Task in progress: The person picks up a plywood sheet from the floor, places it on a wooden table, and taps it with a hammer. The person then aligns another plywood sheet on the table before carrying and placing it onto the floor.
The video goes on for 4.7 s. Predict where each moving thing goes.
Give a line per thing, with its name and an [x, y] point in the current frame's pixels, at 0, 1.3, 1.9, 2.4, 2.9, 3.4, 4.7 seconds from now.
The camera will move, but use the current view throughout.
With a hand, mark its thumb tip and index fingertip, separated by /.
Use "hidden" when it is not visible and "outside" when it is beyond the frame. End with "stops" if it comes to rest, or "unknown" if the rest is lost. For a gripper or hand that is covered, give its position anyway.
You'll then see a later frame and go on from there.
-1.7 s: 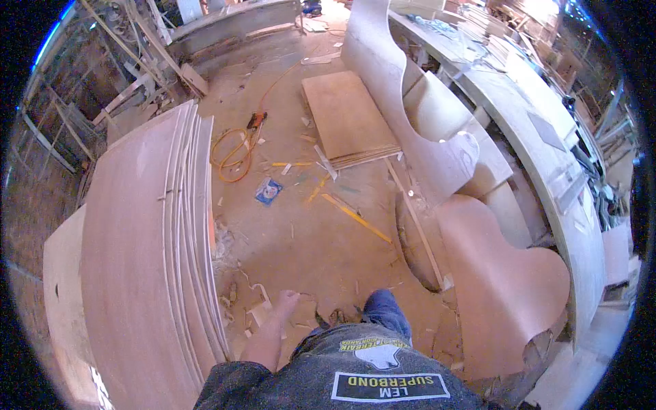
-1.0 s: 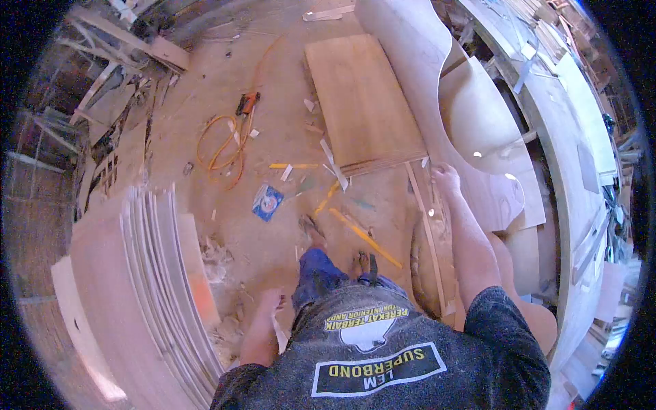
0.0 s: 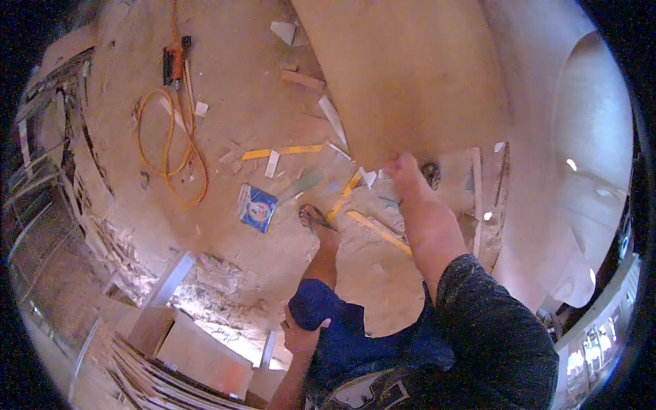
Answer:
rectangular tan plywood sheet: [402, 56] outside outside outside outside outside outside
left hand: [329, 323]/[283, 307] [285, 278]/[326, 271] [343, 406]/[353, 388] outside outside outside outside
right hand: [392, 148]/[389, 150] outside outside outside outside outside outside

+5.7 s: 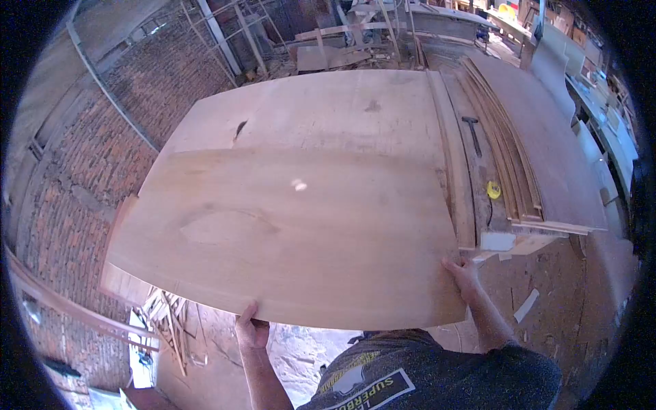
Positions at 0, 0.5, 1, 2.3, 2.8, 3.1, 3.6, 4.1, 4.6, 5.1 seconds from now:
rectangular tan plywood sheet: [287, 234] [312, 226] [325, 230] [330, 211] [322, 203] [326, 204] stops
left hand: [255, 307]/[249, 293] [265, 262]/[270, 259] [280, 272]/[287, 272] [230, 224]/[234, 226] [234, 213]/[236, 218] [211, 220]/[219, 227] [192, 211]/[195, 216] [193, 213]/[196, 217] [190, 203]/[194, 208] [197, 206]/[199, 211]
right hand: [447, 260]/[449, 260] [423, 246]/[430, 247] [376, 298]/[374, 297] [384, 254]/[389, 256] [388, 233]/[388, 235] [374, 252]/[377, 259] [319, 233]/[317, 237] [319, 234]/[320, 239] [276, 228]/[286, 245] [276, 227]/[273, 235]

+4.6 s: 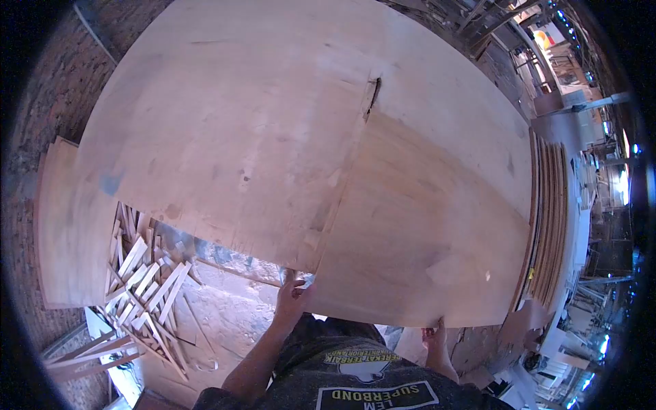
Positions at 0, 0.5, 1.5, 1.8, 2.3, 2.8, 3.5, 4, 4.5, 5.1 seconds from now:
rectangular tan plywood sheet: [425, 234] [423, 235] [409, 244] [411, 233] [438, 241] stops
hammer with dark wooden handle: [539, 227] [539, 227] [539, 227] [539, 227] [539, 227] [539, 227] [539, 227] [547, 245] [507, 307] [508, 309]
left hand: [311, 288]/[305, 285] [323, 289]/[316, 289] [319, 287]/[312, 274] [324, 280]/[310, 273] [458, 299]/[462, 282] [510, 265]/[513, 249] [517, 255]/[520, 239] [515, 253]/[519, 239] [519, 223]/[520, 211] [519, 227]/[519, 214]
right hand: [444, 317]/[435, 321] [445, 316]/[436, 320] [440, 319]/[435, 318] [449, 330]/[440, 329] [482, 338]/[475, 338] [510, 335]/[509, 336] [540, 231]/[541, 230] [543, 256]/[542, 257] [507, 320]/[510, 319] [508, 323]/[508, 322]

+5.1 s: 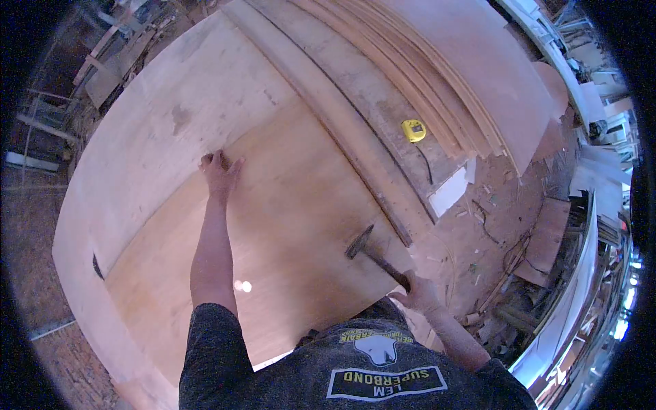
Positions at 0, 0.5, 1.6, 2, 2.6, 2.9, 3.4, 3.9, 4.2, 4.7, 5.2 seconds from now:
rectangular tan plywood sheet: [256, 241] [255, 242] [253, 254] [262, 245] [230, 264] [230, 264] [230, 264] [219, 261] [222, 261] [216, 265] [217, 255]
hammer with dark wooden handle: [381, 262] [375, 258] [278, 117] [346, 74] [361, 103] stops
left hand: [242, 161]/[222, 152] [239, 159]/[220, 149] [238, 154]/[218, 147] [239, 154]/[219, 148] [222, 169]/[203, 161] [206, 270]/[180, 260] [195, 396]/[205, 395] [182, 382]/[187, 382] [183, 381]/[189, 382] [177, 379]/[183, 379] [181, 377]/[188, 375]
right hand: [391, 294]/[404, 280] [387, 282]/[394, 273] [276, 120]/[275, 109] [343, 83]/[344, 71] [295, 283]/[285, 253] [312, 275]/[299, 257] [294, 370]/[270, 340] [299, 340]/[280, 326] [308, 326]/[290, 315] [283, 340]/[271, 325] [294, 326]/[283, 312]

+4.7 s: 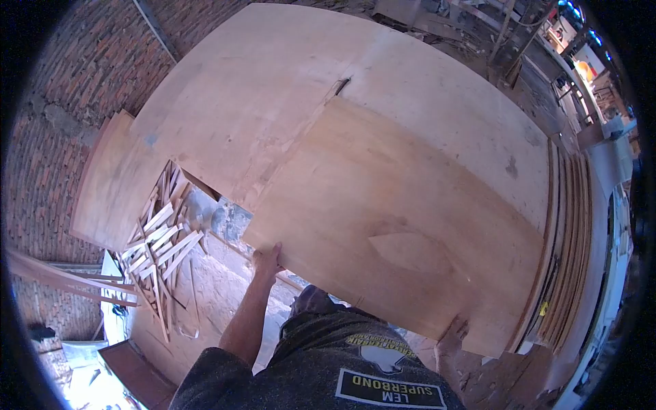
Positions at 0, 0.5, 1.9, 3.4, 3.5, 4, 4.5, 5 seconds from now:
rectangular tan plywood sheet: [398, 225] [404, 222] [398, 259] [360, 266] [363, 270] [351, 283] [339, 276] [300, 245]
left hand: [280, 243]/[271, 247] [282, 246]/[277, 250] [246, 277]/[256, 277] [295, 351]/[307, 346] [290, 347]/[304, 343] [255, 325]/[268, 325] [250, 343]/[261, 341] [199, 297]/[208, 294]
right hand: [446, 332]/[461, 317] [450, 330]/[461, 316] [414, 358]/[428, 347] [450, 396]/[446, 395] [444, 397]/[439, 397] outside outside/[402, 409] [374, 392]/[372, 386]

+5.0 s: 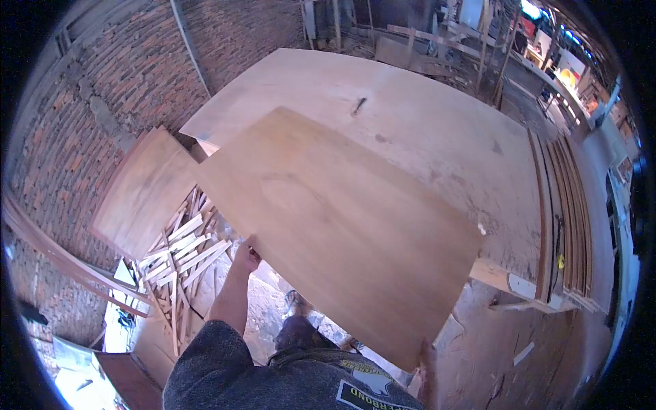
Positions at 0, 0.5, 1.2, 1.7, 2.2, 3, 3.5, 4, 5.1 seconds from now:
rectangular tan plywood sheet: [333, 223] [254, 162] [249, 149] [231, 123] [224, 123] [225, 121] [235, 116] [247, 113] [247, 113]
left hand: [250, 233]/[256, 237] [235, 260]/[246, 273] [208, 227]/[211, 228] [184, 194]/[186, 195] [174, 184]/[176, 185] [179, 163]/[183, 165] [203, 168]/[208, 171] [239, 165]/[242, 171] [212, 154]/[207, 160]
right hand: [423, 339]/[418, 340] [277, 254]/[281, 255] [301, 197]/[311, 197] [272, 183]/[284, 166] [250, 178]/[259, 167] [253, 178]/[263, 168] [298, 138]/[302, 132] [258, 184]/[269, 180] [259, 167]/[264, 178]

